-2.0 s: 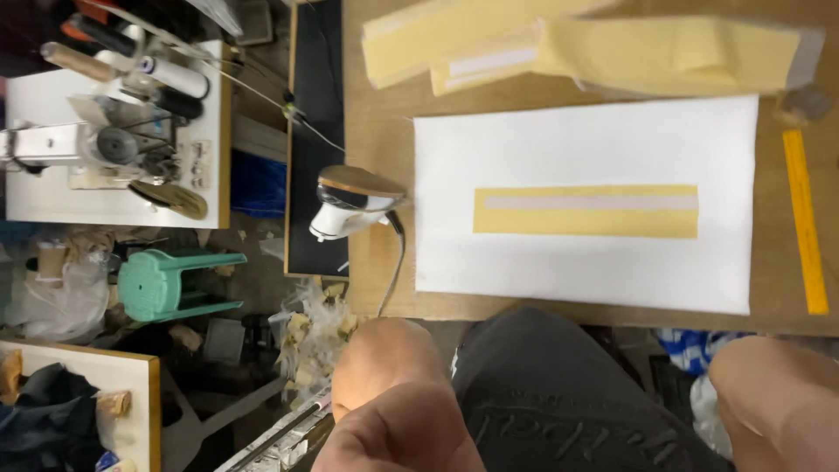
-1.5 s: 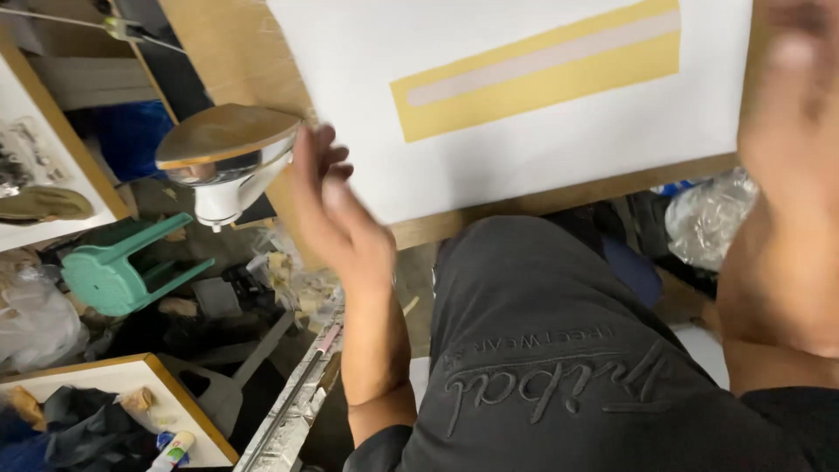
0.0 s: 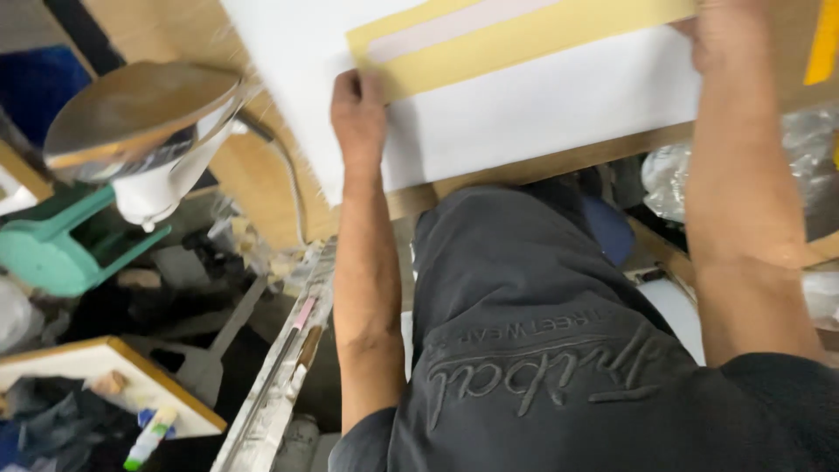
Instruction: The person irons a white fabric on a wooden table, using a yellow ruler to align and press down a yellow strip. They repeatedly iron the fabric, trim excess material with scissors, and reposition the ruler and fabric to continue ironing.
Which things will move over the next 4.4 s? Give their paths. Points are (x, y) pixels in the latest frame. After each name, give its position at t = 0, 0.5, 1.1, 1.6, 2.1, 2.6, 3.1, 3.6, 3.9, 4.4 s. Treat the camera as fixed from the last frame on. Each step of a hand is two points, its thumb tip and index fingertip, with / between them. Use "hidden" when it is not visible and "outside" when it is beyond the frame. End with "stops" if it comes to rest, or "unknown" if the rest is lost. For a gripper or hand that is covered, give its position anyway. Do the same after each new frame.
yellow fabric strip with white band: (527, 31) (530, 35) (534, 49) (533, 53) (526, 43) (537, 24) (547, 5) outside outside (547, 1)
left hand: (370, 74)/(372, 80) (369, 90)/(376, 94) (372, 73)/(374, 69) (393, 64)/(383, 69) (391, 72)/(395, 63) (394, 54)/(395, 51) (377, 51)/(380, 45) (378, 43)/(383, 38) (381, 38)/(384, 32) (366, 58)/(359, 28)

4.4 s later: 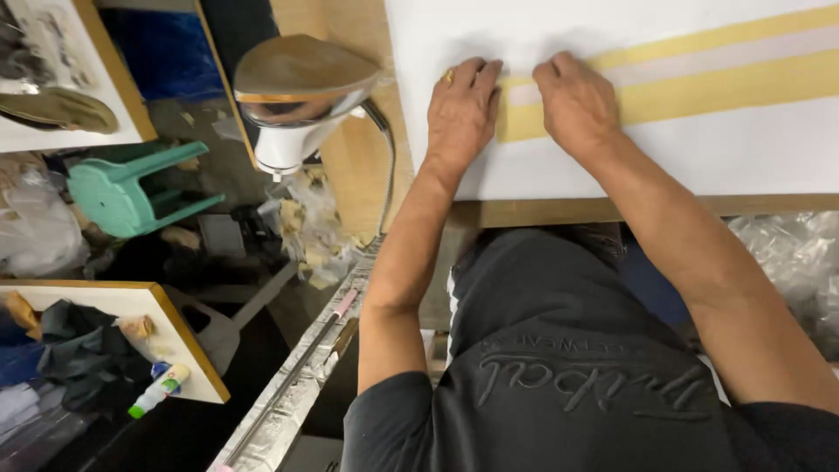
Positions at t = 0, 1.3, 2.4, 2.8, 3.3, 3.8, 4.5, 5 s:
yellow fabric strip with white band: (682, 75) (641, 78) (642, 83) (629, 90) (608, 102) (615, 111) stops
white and chrome clothes iron: (304, 100) (304, 100) (304, 100) (304, 100) (304, 100) (331, 48) (454, 74) (451, 77)
left hand: (494, 91)/(496, 64) (489, 89)/(501, 86) (496, 120)/(504, 91) (492, 119)/(497, 91) (370, 161)/(354, 147) (326, 88)/(301, 79) (479, 96)/(434, 78) (475, 113)/(434, 80)
right hand: (561, 96)/(547, 85) (541, 89)/(534, 77) (513, 136)/(523, 88) stops

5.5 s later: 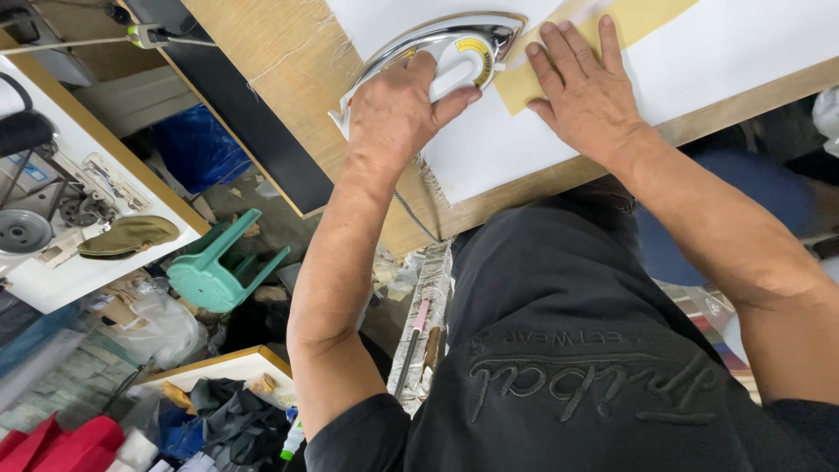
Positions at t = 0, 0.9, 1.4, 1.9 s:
yellow fabric strip with white band: (646, 13) outside stops
right hand: (529, 104)/(531, 47) (570, 15)/(547, 5) (565, 24)/(550, 15) (575, 28)/(555, 15)

